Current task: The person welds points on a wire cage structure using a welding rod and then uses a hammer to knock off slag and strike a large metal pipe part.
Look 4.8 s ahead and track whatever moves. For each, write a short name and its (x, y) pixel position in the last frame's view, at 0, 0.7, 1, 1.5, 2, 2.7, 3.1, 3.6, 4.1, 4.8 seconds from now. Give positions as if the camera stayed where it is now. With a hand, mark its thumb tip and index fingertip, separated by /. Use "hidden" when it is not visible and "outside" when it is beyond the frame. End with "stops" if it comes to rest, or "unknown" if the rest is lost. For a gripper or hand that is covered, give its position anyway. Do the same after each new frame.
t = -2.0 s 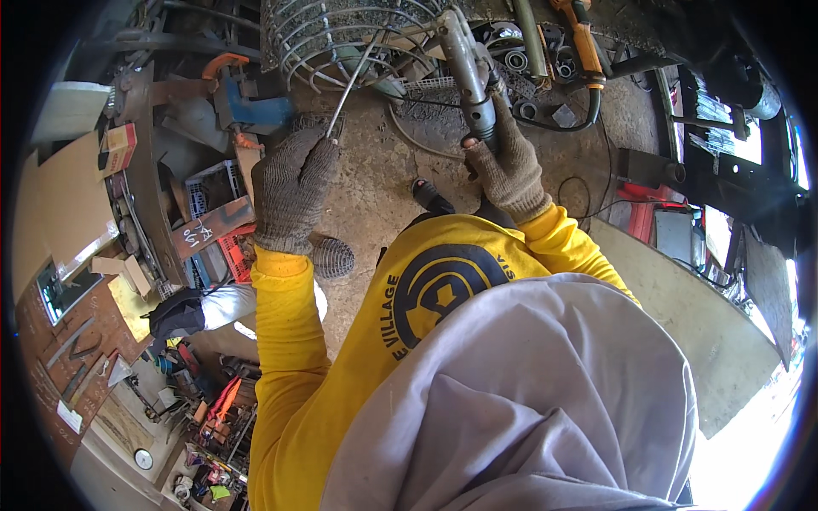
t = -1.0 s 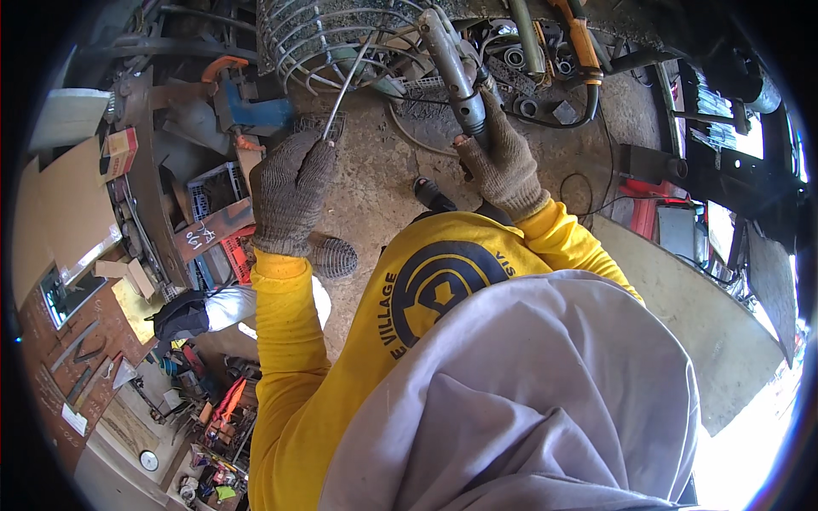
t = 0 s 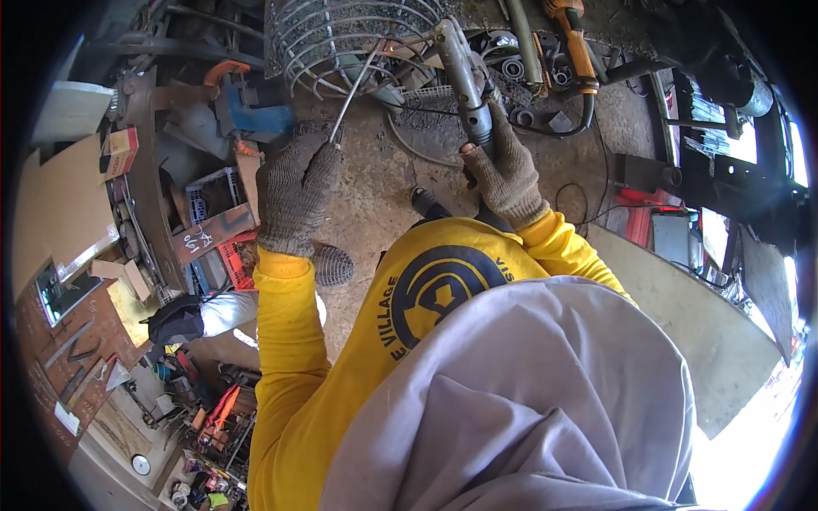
thin metal rod: (353, 91) (342, 111) (346, 105) (353, 93) stops
right hand: (467, 150)/(489, 101) (460, 151)/(463, 113) (461, 152)/(462, 126) (468, 148)/(490, 96) (457, 149)/(481, 99) (459, 149)/(475, 101) (461, 149)/(482, 95) (452, 152)/(472, 102) (464, 146)/(483, 98) (457, 149)/(479, 96)

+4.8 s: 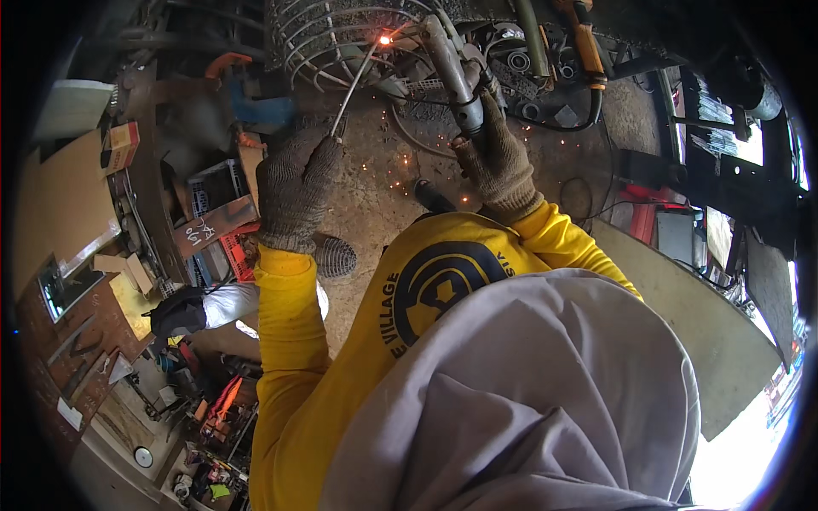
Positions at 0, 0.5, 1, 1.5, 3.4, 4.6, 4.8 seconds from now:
welding electrode holder: (454, 73) (459, 82) (455, 77) (452, 72) (448, 74) (683, 100) (766, 174)
right hand: (460, 143)/(483, 90) (452, 141)/(482, 85) (458, 140)/(485, 85) (454, 145)/(484, 91) (454, 144)/(481, 93) (622, 149)/(646, 124) (718, 178)/(723, 165)

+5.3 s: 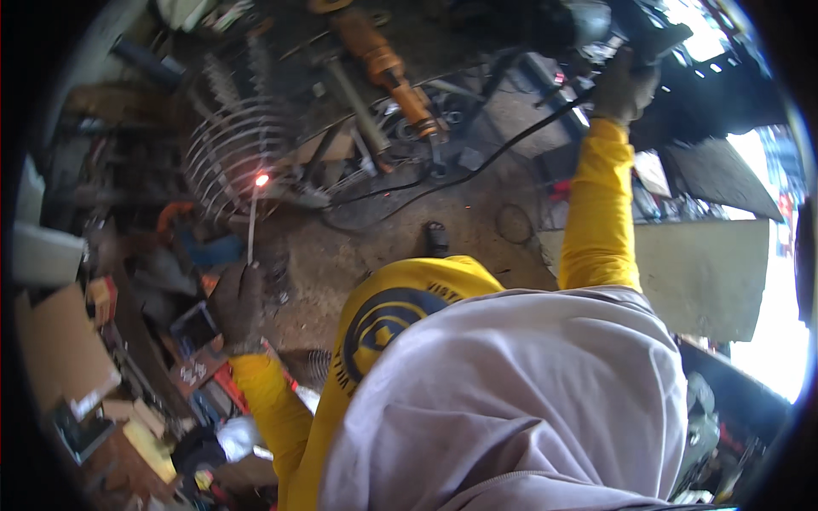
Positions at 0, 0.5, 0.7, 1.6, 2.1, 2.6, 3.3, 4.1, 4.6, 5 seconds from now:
welding electrode holder: (654, 49) (615, 45) (606, 46) (587, 60) stops
thin metal rod: (252, 225) (254, 234) (246, 244) (194, 246) (175, 126) (183, 87) (176, 81) stops
metal-handled hammer: (351, 96) (351, 96) (351, 96) (345, 81) (349, 118) (348, 210) (338, 206) (359, 207) (328, 214) (325, 215)
left hand: (253, 270)/(249, 265) (256, 285)/(251, 278) (248, 306)/(244, 297) (229, 298)/(226, 289) (186, 163)/(184, 160) (189, 129)/(187, 128) (188, 129)/(185, 127) (186, 131)/(183, 125) stops
right hand: (619, 46)/(643, 47) (581, 40)/(607, 50) (568, 51)/(607, 58) (344, 127)/(370, 98) (344, 160)/(352, 152) (345, 232)/(355, 206) (335, 224)/(349, 192) (344, 227)/(363, 197) (324, 232)/(343, 201) (320, 231)/(338, 200)

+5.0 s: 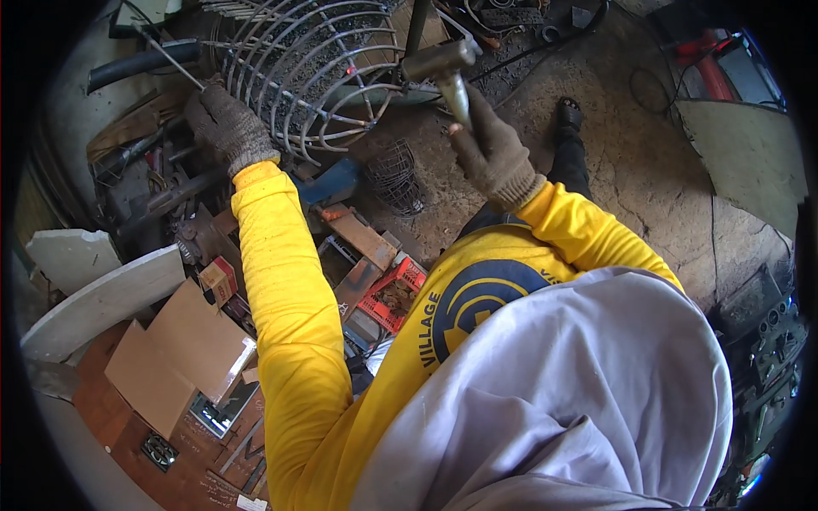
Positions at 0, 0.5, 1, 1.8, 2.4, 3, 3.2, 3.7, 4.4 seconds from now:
thin metal rod: (169, 56) (166, 61) (167, 61) (168, 62) (179, 62) (391, 247) (462, 266) (444, 228) (415, 225)
metal-handled hammer: (456, 100) (482, 95) (474, 83) (465, 87) (581, 119) (581, 107) (576, 110) outside outside
left hand: (215, 89)/(217, 82) (213, 89)/(216, 86) (212, 89)/(216, 85) (210, 88)/(216, 85) (217, 88)/(216, 88) (417, 257)/(416, 266) (486, 281)/(473, 285) (474, 249)/(473, 249) (445, 251)/(443, 251)
right hand: (456, 123)/(466, 78) (476, 124)/(485, 86) (473, 108)/(476, 78) (466, 115)/(468, 86) (583, 144)/(581, 119) (602, 132)/(578, 103) (600, 136)/(570, 102) outside outside

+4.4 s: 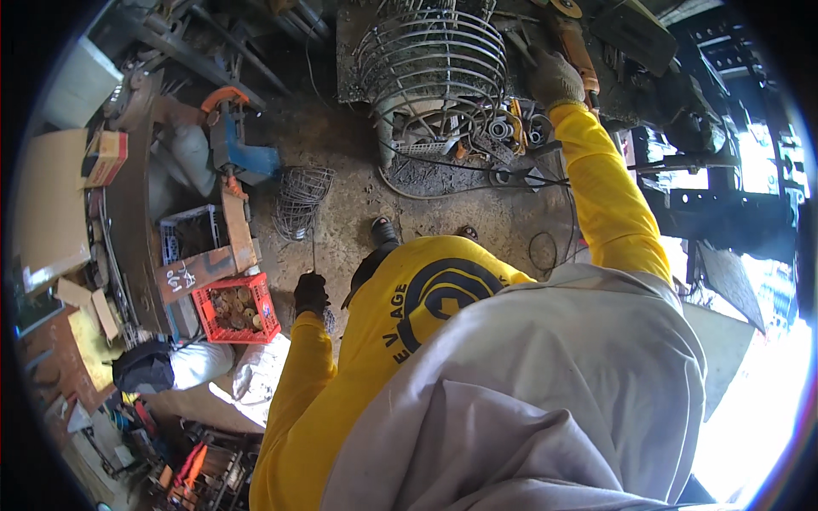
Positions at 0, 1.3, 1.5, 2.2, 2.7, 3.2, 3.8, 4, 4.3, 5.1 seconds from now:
welding electrode holder: (700, 162) (702, 160) (675, 147) (756, 202) (626, 162) (214, 116) (217, 166) (237, 179) (253, 207) (269, 211)
thin metal rod: (313, 243) (369, 142) (394, 149) (410, 173) (521, 162) (360, 99) (318, 119) (328, 138) (338, 154) (343, 167)
metal-handled hammer: (524, 49) (534, 70) stops
left hand: (325, 280)/(323, 280) (366, 213)/(364, 197) (385, 225)/(385, 213) (400, 248)/(395, 230) (458, 237)/(463, 206) (316, 226)/(303, 186) (271, 223)/(278, 195) (291, 238)/(291, 214) (309, 253)/(306, 229) (313, 252)/(313, 232)
right hand: (529, 66)/(531, 50) (672, 161)/(679, 177) (661, 142)/(660, 157) (741, 191)/(732, 185) (538, 223)/(571, 194) (287, 212)/(298, 148) (427, 428)/(427, 375) outside outside outside

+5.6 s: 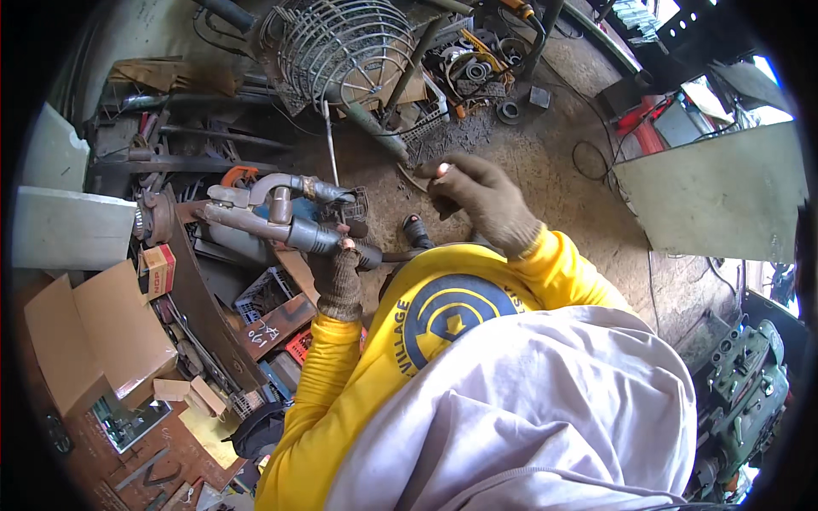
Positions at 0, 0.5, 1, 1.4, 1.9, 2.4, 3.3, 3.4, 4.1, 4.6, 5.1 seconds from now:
welding electrode holder: (277, 222) (307, 194) (312, 186) (309, 189) (269, 182) (275, 182) (254, 153) (262, 147) (332, 116) (317, 121) (324, 121)
thin metal rod: (332, 156) (380, 127) (383, 124) (375, 125) (406, 109) (436, 50) (361, 72) (359, 75) (336, 81) (361, 86) (361, 89)
left hand: (342, 238)/(333, 226) (367, 230)/(357, 210) (368, 224)/(356, 204) (356, 225)/(350, 212) (318, 219)/(303, 196) (308, 215)/(291, 202) (296, 180)/(293, 158) (308, 173)/(301, 153) (354, 152)/(356, 142) (341, 152)/(334, 133) (342, 151)/(335, 131)
right hand: (436, 170)/(422, 177) (377, 209)/(368, 203) (371, 202)/(355, 188) (363, 202)/(360, 191) (423, 154)/(419, 143) (472, 119)/(461, 94) (424, 108)/(416, 91) (422, 108)/(414, 89) (363, 109)/(366, 97) (398, 127)/(391, 106) (394, 133)/(388, 112)

